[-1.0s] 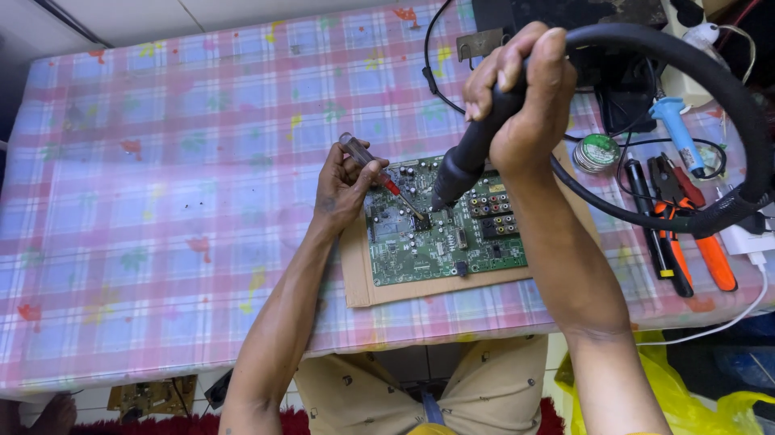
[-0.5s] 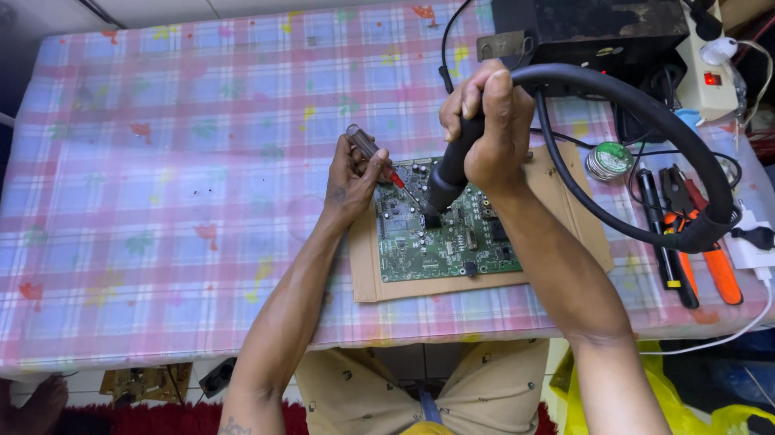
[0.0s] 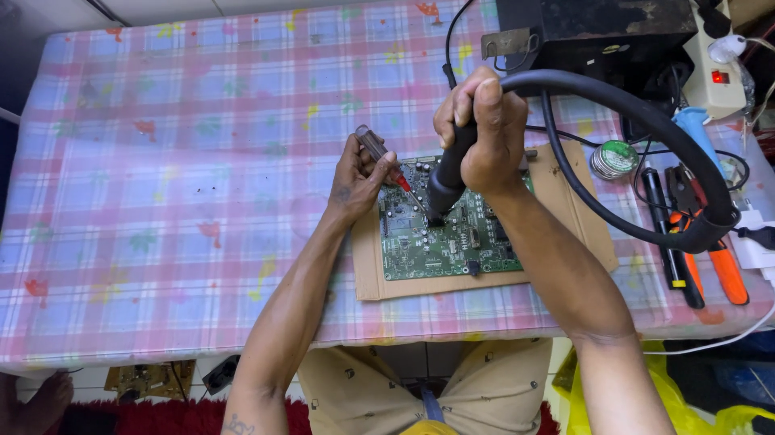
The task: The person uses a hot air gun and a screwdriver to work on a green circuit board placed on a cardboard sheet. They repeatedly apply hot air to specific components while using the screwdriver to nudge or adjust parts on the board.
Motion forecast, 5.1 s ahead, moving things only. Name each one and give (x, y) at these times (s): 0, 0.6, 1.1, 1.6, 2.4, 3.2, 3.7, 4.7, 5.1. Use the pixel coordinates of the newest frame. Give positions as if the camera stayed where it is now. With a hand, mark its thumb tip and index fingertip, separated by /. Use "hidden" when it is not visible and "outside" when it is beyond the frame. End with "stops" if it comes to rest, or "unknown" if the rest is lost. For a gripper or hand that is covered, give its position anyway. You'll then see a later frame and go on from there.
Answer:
black hot air gun: (455, 162) (475, 152) (488, 142) (525, 128) (454, 160) (451, 163) (458, 159) (461, 156) (453, 164)
clear and red screwdriver: (391, 169) (396, 169) (383, 161) (373, 153) (378, 159) stops
left hand: (392, 155)/(382, 150) (395, 158)/(386, 149) (377, 145)/(373, 135) (363, 138)/(358, 131) (371, 140)/(364, 137) stops
right hand: (489, 88)/(460, 120) (532, 65)/(491, 99) (566, 56)/(514, 90) (649, 30)/(579, 61) (486, 88)/(457, 120) (486, 95)/(453, 134) (486, 79)/(470, 115) (495, 77)/(469, 108) (474, 86)/(456, 121)

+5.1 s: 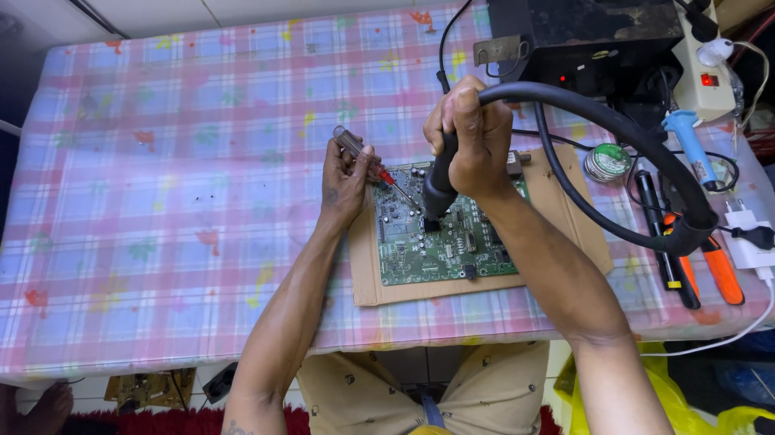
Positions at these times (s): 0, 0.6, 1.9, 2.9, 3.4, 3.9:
black hot air gun: (444, 169) (462, 158) (475, 152) (457, 160) (481, 151) (528, 135)
clear and red screwdriver: (375, 167) (365, 165) (358, 165) (395, 178) (390, 175) (375, 166)
left hand: (368, 148)/(361, 145) (355, 144)/(352, 144) (345, 141)/(342, 144) (398, 168)/(385, 151) (389, 162)/(379, 148) (370, 150)/(364, 143)
right hand: (463, 93)/(447, 128) (497, 78)/(473, 112) (537, 59)/(501, 96) (491, 77)/(467, 113) (542, 56)/(507, 94) (648, 30)/(587, 62)

